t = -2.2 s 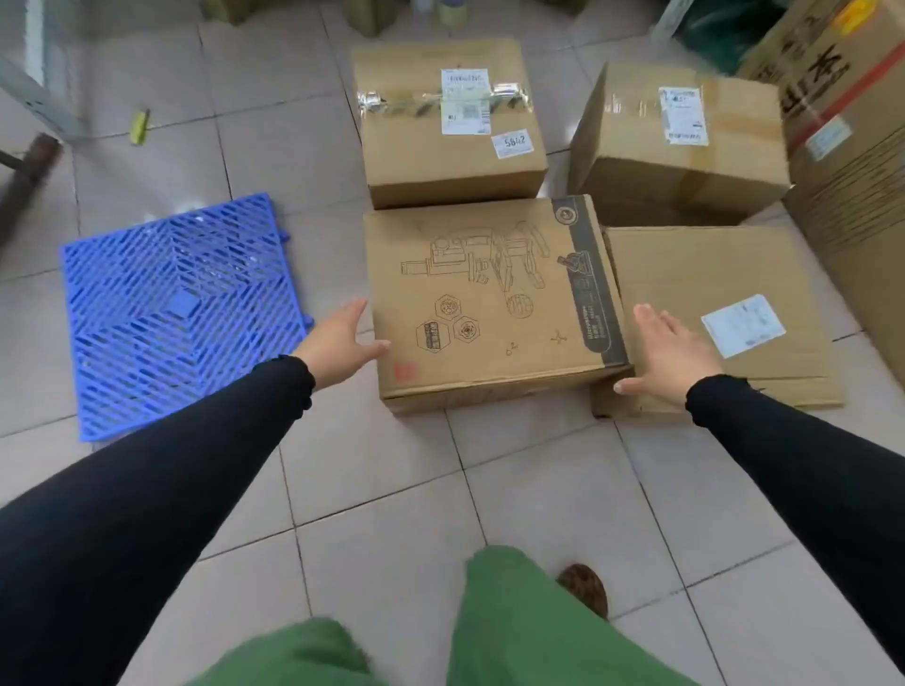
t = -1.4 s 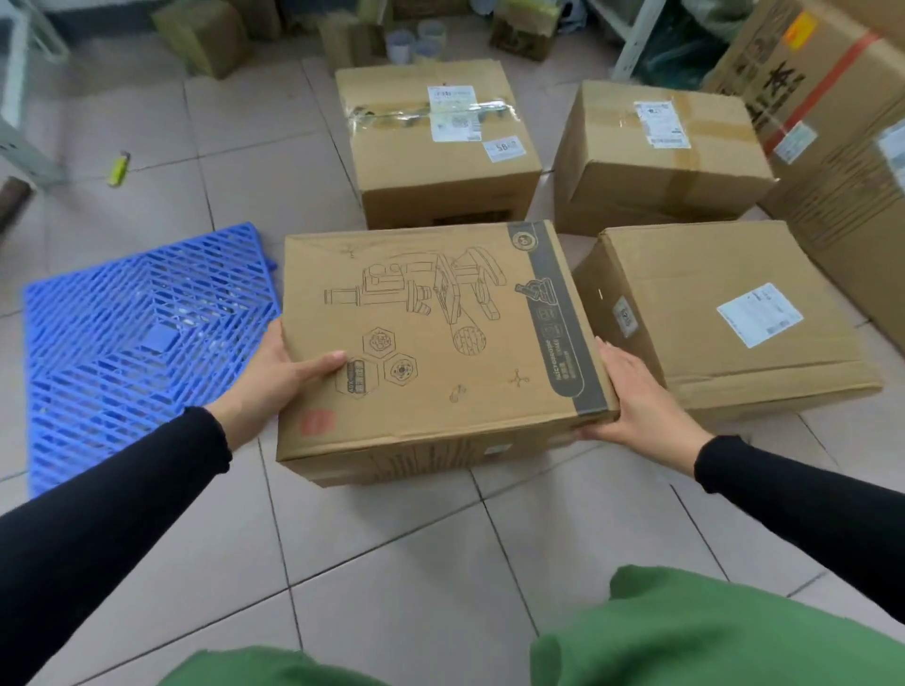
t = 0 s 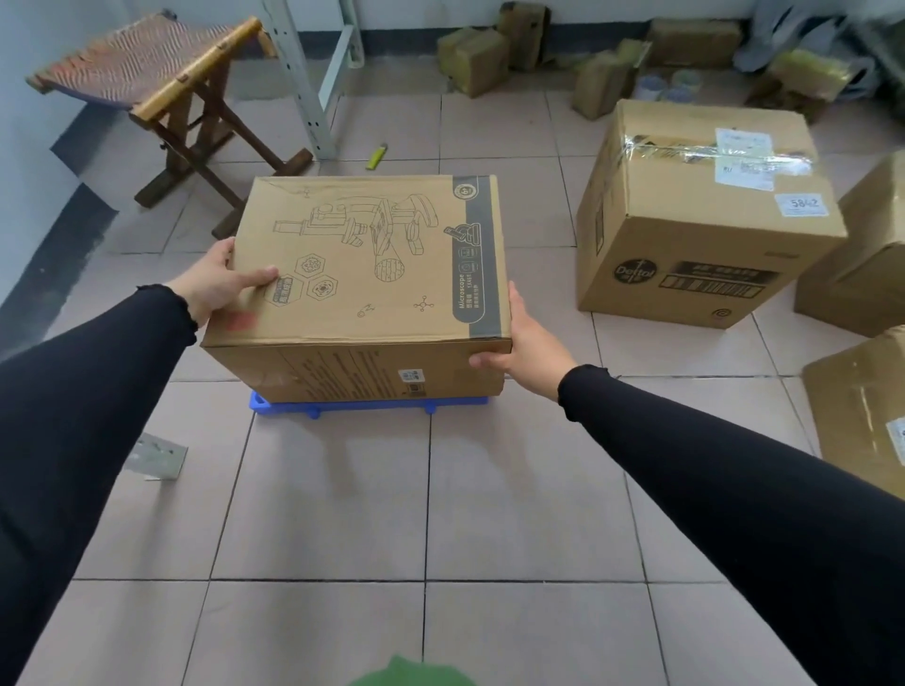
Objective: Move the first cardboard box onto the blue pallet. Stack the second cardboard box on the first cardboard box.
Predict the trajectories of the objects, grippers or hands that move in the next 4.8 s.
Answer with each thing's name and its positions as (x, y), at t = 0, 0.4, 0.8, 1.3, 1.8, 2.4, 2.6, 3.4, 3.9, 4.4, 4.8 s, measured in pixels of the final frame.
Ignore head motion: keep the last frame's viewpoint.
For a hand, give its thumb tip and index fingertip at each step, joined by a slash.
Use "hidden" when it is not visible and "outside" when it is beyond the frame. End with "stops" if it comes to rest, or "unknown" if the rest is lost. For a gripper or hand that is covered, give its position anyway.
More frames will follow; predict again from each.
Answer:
cardboard box with microscope drawing: (365, 286) (365, 357) stops
flat creased cardboard box with barcode: (863, 403) (863, 403) (863, 403) (863, 403) outside outside outside (359, 172) (349, 196) (364, 265) (364, 265)
left hand: (281, 271)/(245, 243) (431, 253)/(422, 203) (827, 337)/(832, 276) outside outside outside outside (231, 146)/(177, 121) (233, 171)/(178, 138) (507, 96)/(490, 6) outside
right hand: (468, 361)/(506, 278) (628, 337)/(636, 264) outside outside outside outside outside (510, 252)/(542, 196) (467, 285)/(506, 230) (784, 206)/(829, 105) outside

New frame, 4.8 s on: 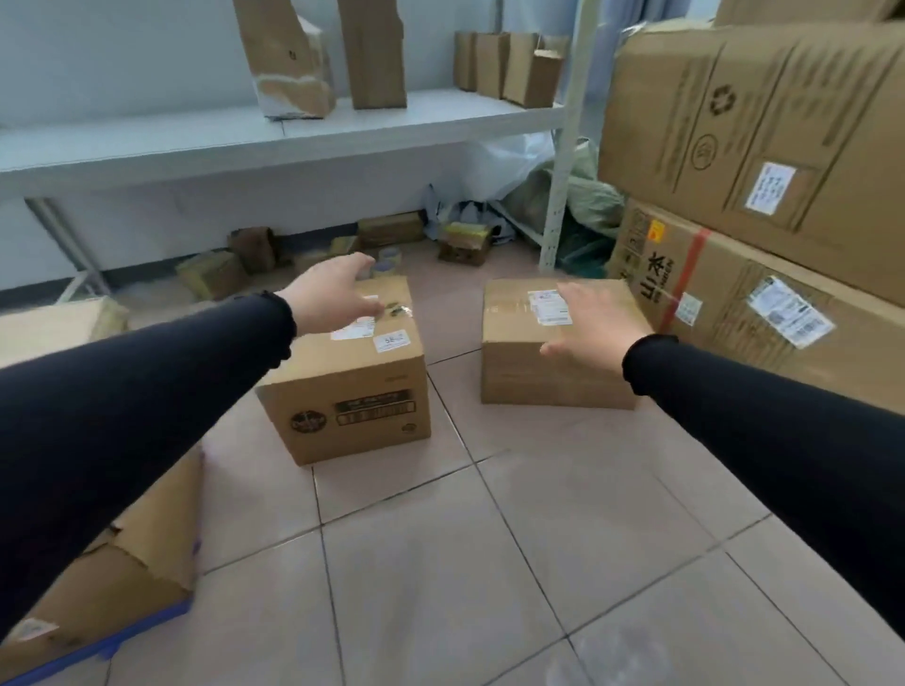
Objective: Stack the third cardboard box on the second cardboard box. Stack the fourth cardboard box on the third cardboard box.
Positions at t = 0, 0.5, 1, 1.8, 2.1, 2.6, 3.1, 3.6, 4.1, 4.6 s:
plain cardboard box with brown tape: (554, 344) (554, 344) (567, 341) (394, 185) (54, 200) outside outside outside stops
left hand: (387, 306)/(371, 255) (518, 346)/(488, 323) (519, 338)/(488, 343) (234, 175)/(253, 181) outside outside outside outside (245, 315)/(230, 281) (285, 365)/(263, 379)
right hand: (535, 346)/(561, 285) (650, 379)/(672, 350) (630, 372)/(666, 353) (495, 191)/(519, 161) (160, 217)/(148, 146) outside outside (132, 289)/(128, 208) (395, 341)/(408, 293) (408, 412)/(424, 377)

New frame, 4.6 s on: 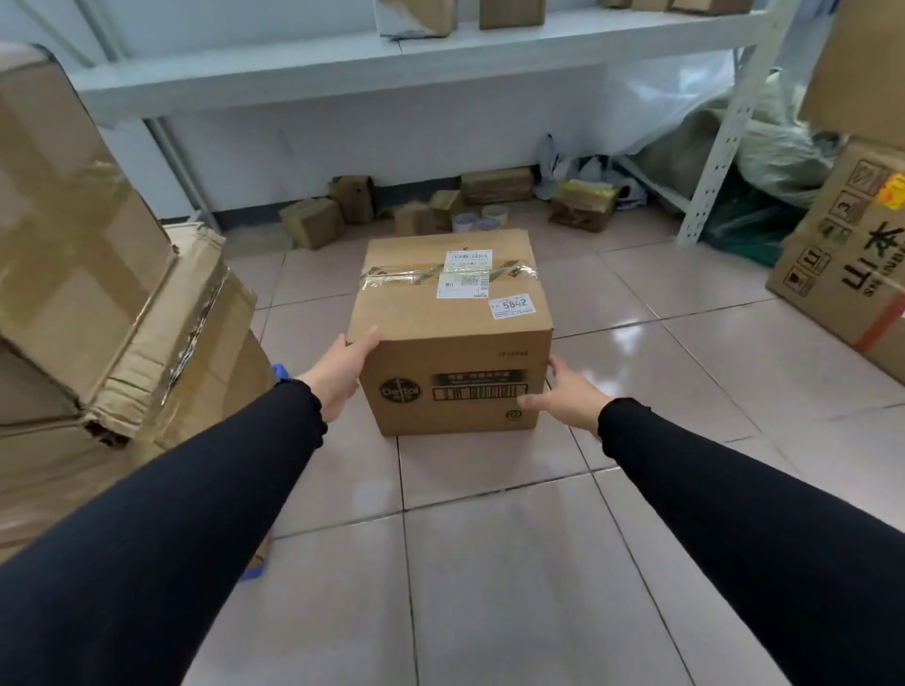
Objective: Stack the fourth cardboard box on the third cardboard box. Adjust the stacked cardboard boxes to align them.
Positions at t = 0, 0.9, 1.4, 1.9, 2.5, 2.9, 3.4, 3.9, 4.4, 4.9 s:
flat creased cardboard box with barcode: (177, 375) (177, 375) (177, 375) (177, 375) (177, 375) (177, 375) (177, 375) outside outside outside
plain cardboard box with brown tape: (64, 269) (64, 269) (64, 269) (64, 269) (64, 269) (55, 322) outside outside stops
Dettol cardboard box: (450, 330) outside hidden outside outside outside stops
left hand: (383, 322)/(354, 336) outside unknown
right hand: (522, 400)/(543, 358) outside unknown

